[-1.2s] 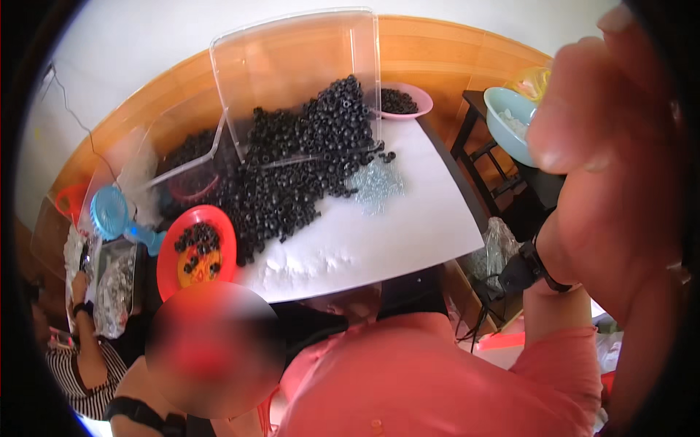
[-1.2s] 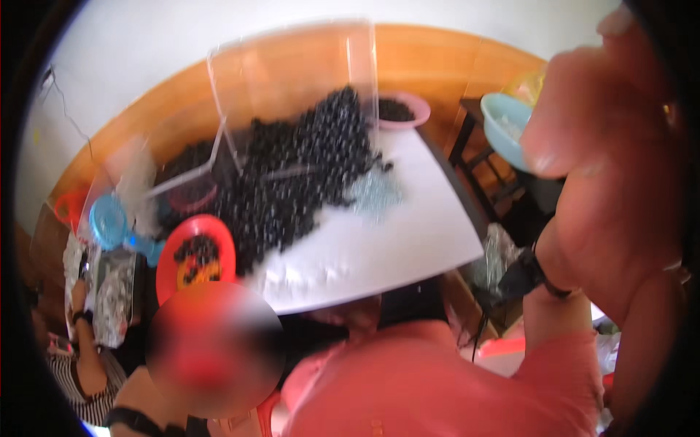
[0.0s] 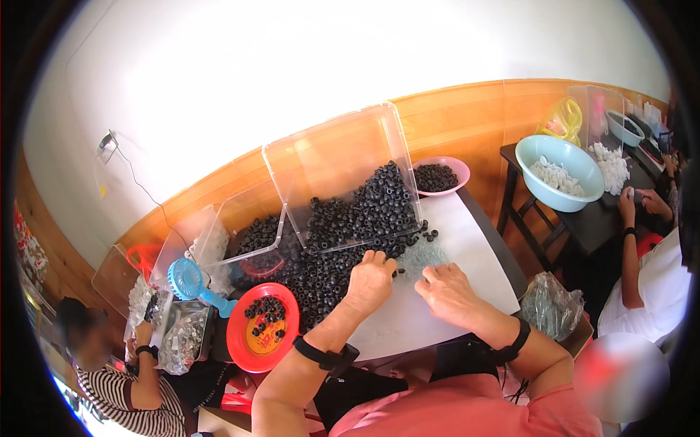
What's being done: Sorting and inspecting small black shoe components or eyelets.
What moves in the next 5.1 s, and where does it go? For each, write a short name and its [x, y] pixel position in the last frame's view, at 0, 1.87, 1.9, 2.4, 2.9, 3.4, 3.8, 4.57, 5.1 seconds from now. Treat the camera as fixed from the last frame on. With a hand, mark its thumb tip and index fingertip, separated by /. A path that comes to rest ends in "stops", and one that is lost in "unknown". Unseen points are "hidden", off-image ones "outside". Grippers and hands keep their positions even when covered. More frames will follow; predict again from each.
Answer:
black round plastic cap: hidden hidden hidden [386, 301] [381, 314] [371, 316] [364, 317] stops
left hand: [386, 276]/[392, 269] [379, 301]/[379, 294] [379, 302]/[379, 295] [382, 306]/[385, 297] [377, 317]/[381, 307] [372, 320]/[375, 314] [361, 320]/[364, 313] stops
right hand: [431, 295]/[428, 291] [502, 321]/[466, 220] [506, 312]/[468, 226] [442, 287]/[438, 286] [389, 305]/[385, 304] [378, 335]/[357, 315] [384, 282]/[381, 279] [399, 291]/[400, 292] [395, 287]/[395, 285]

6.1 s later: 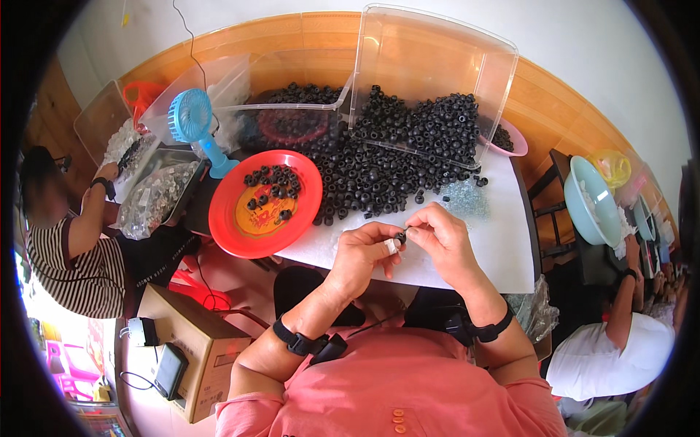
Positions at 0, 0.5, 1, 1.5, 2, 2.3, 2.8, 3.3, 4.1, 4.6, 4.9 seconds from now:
black round plastic cap: [400, 237] [399, 243] [398, 243] [397, 243] [395, 243] [397, 246] [395, 258] [394, 261] [405, 254] [397, 248] hidden
left hand: [396, 242]/[400, 234] [397, 242]/[398, 238] [397, 242]/[397, 238] [395, 240]/[397, 237] [392, 238]/[395, 233] [394, 243]/[397, 250] [394, 255]/[396, 263] [391, 257]/[395, 264] [399, 254]/[404, 257] [380, 257]/[396, 244] [386, 252]/[402, 241]
right hand: [410, 231]/[416, 227] [404, 235]/[413, 236] [413, 241]/[411, 237] [406, 247]/[410, 242] [397, 248]/[405, 244] [400, 247]/[413, 242] [391, 262]/[405, 254] [390, 264]/[405, 255] [399, 261]/[414, 252] [397, 253]/[404, 244] [405, 245]/[406, 239]

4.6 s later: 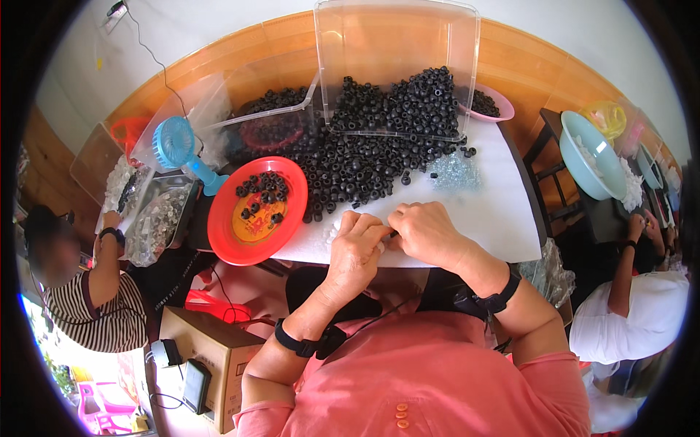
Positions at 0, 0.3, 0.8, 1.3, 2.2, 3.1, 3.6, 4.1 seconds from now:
left hand: [376, 245]/[389, 229] [381, 238]/[395, 225] [387, 226]/[396, 216] [390, 228]/[396, 219] [391, 225]/[394, 219] [427, 208]/[420, 165] [422, 244]/[418, 203] [391, 257]/[407, 231]
right hand: [393, 238]/[399, 228] [400, 229]/[400, 222] [404, 221]/[401, 217] [406, 214]/[406, 216] [403, 213]/[402, 213] [441, 200]/[440, 184] [453, 213]/[451, 194] [449, 217]/[444, 206]

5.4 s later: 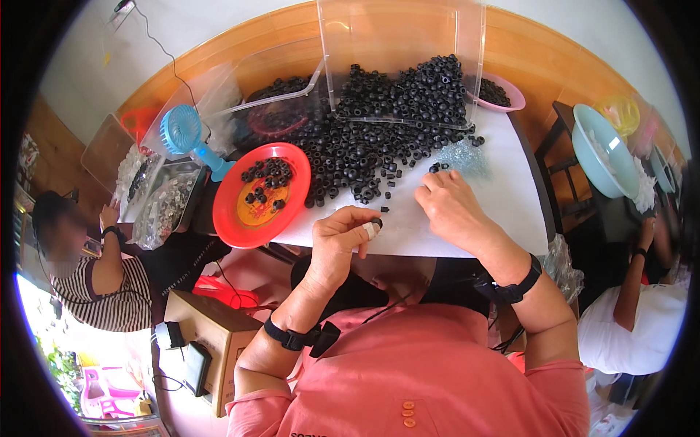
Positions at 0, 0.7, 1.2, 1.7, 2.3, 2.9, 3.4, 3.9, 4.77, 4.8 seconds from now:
black round plastic cap: [376, 223] [380, 228] [381, 226] [367, 223] [375, 223] [389, 218] [392, 227] stops
small black insert ring: hidden hidden hidden hidden [391, 196] [402, 203] [397, 209] [391, 216] hidden hidden
left hand: [375, 229]/[378, 219] [378, 229]/[384, 220] [377, 227]/[380, 219] [362, 224]/[367, 214] [369, 225]/[377, 213] [383, 221]/[390, 212] [389, 222]/[391, 216] stops
right hand: [427, 204]/[427, 203] [387, 219]/[382, 212] [387, 217]/[386, 212] [397, 209]/[393, 207] [412, 208]/[409, 206] [403, 207]/[410, 199] [394, 212]/[400, 210] [399, 215]/[398, 212] [403, 225]/[402, 221] [403, 225]/[401, 221]

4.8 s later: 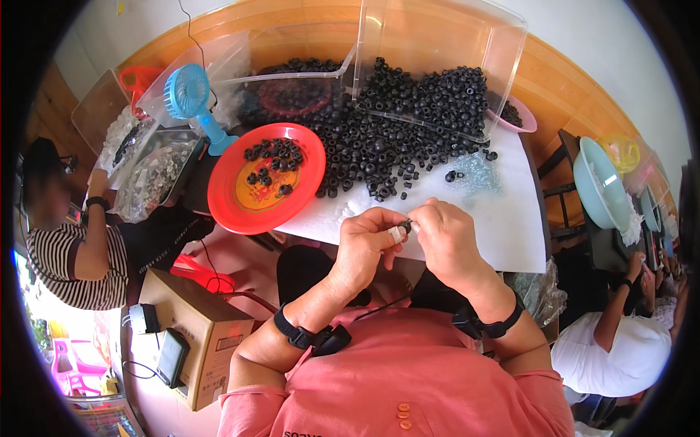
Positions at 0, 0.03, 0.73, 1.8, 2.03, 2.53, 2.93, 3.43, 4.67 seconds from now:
black round plastic cap: hidden hidden hidden hidden hidden hidden hidden [431, 200] [418, 228]
left hand: [402, 228]/[403, 223] [402, 228]/[403, 223] [401, 224]/[404, 220] [294, 175]/[292, 161] [402, 200]/[407, 186] [432, 176]/[434, 174] [432, 178]/[434, 177] [428, 203]/[431, 194] [411, 224]/[417, 200]
right hand: [418, 229]/[419, 224] [418, 229]/[419, 224] [401, 235]/[411, 231] outside [492, 423]/[457, 435] [486, 223]/[486, 220] [479, 226]/[480, 225] [485, 227]/[485, 223] [430, 222]/[435, 223]

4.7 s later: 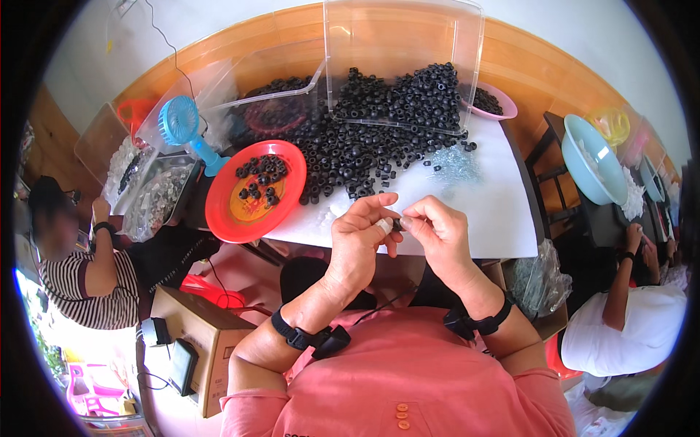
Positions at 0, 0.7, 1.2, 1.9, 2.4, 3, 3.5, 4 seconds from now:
black round plastic cap: [397, 225] [379, 231] [346, 226] [347, 237] [355, 222] [356, 231] [353, 238] [353, 237]
left hand: [389, 222]/[394, 199] [376, 225]/[382, 224] [342, 229]/[347, 218] [347, 237]/[351, 228] [353, 223]/[357, 215] [350, 234]/[355, 225] stops
right hand: [407, 218]/[412, 218] [388, 236]/[391, 224] [651, 347]/[648, 347] [524, 262]/[446, 240] [585, 320]/[580, 84] [415, 190]/[417, 183] [419, 215]/[418, 211] [422, 213]/[422, 208]

